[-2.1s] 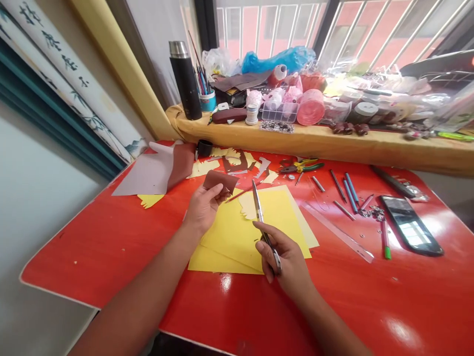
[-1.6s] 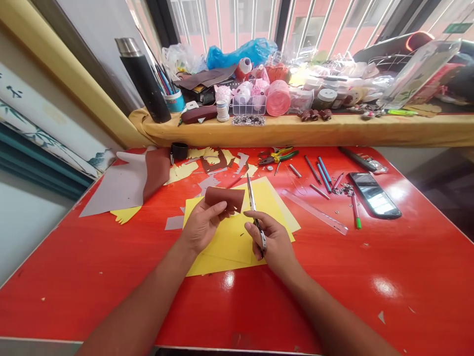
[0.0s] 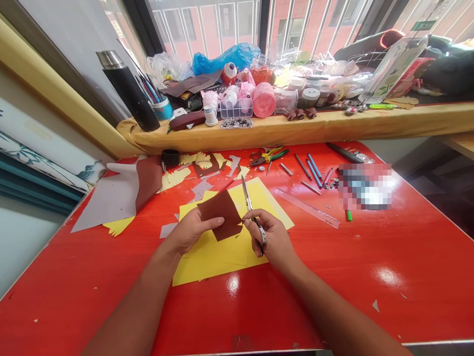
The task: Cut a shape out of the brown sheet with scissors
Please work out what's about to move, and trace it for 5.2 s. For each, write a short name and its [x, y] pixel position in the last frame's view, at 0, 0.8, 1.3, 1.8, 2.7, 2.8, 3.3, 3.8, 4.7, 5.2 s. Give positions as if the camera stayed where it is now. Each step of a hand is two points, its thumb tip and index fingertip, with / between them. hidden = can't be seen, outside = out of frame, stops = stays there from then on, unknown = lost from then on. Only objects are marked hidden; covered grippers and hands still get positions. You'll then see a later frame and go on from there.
small brown sheet: [221, 214] [194, 192] [190, 191] [194, 193] [203, 199] [204, 199] [203, 199] [200, 195] [199, 193] [203, 197]
metal scissors: [252, 215] [239, 226] [231, 231] [232, 229] [236, 228] stops
left hand: [225, 219]/[226, 208] [201, 191]/[196, 187] [198, 190]/[194, 187] [202, 191]/[200, 190] [212, 197]/[212, 197] [211, 197]/[211, 198] [212, 197]/[211, 196] [209, 194]/[208, 195] [207, 193]/[205, 192] [211, 196]/[210, 193]
right hand: [242, 219]/[244, 222] [233, 240]/[227, 222] [224, 250]/[221, 230] [224, 250]/[222, 229] [226, 245]/[224, 226] [226, 245]/[224, 226] [224, 245]/[224, 226] [223, 244]/[224, 227] [225, 244]/[224, 227] [227, 242]/[226, 226]

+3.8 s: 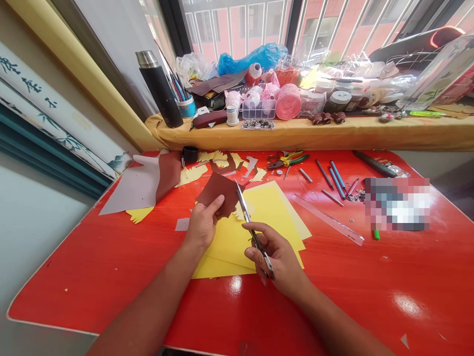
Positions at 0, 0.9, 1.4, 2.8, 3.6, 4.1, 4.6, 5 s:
metal scissors: [252, 230] [252, 230] [254, 231] [250, 232] [244, 237] stops
left hand: [228, 194]/[225, 194] [225, 193]/[222, 191] [230, 196]/[228, 193] [222, 191]/[218, 192] [220, 190]/[216, 191] [220, 190]/[218, 193] [223, 194]/[217, 199] [222, 193]/[217, 200]
right hand: [240, 246]/[240, 229] [242, 247]/[239, 229] [244, 245]/[241, 228] [241, 249]/[238, 230] [234, 258]/[233, 238] stops

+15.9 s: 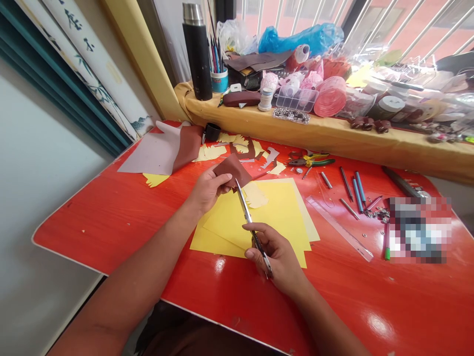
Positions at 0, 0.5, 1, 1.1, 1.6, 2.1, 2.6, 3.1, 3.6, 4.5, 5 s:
small brown sheet: [232, 172] [232, 173] [232, 173] [232, 173] [227, 168] [262, 197] [266, 211] [237, 179] [229, 171] [229, 170] [235, 176]
metal scissors: [251, 228] [251, 229] [251, 229] [251, 228] [258, 225] [279, 217] [288, 212] [289, 213] [266, 223] stops
left hand: [235, 176]/[230, 173] [233, 176]/[227, 176] [233, 176]/[226, 176] [234, 176]/[227, 175] [229, 168]/[223, 167] [262, 199]/[259, 191] [265, 218]/[268, 210] [244, 177]/[239, 176] [235, 167]/[231, 164] [234, 166]/[230, 161] [242, 173]/[237, 169]
right hand: [241, 246]/[240, 230] [239, 247]/[240, 232] [238, 246]/[239, 231] [238, 246]/[239, 231] [247, 238]/[246, 227] [270, 217]/[267, 213] [278, 216]/[274, 220] [282, 216]/[273, 210] [262, 237]/[250, 219] [256, 242]/[245, 222] [258, 240]/[248, 220]

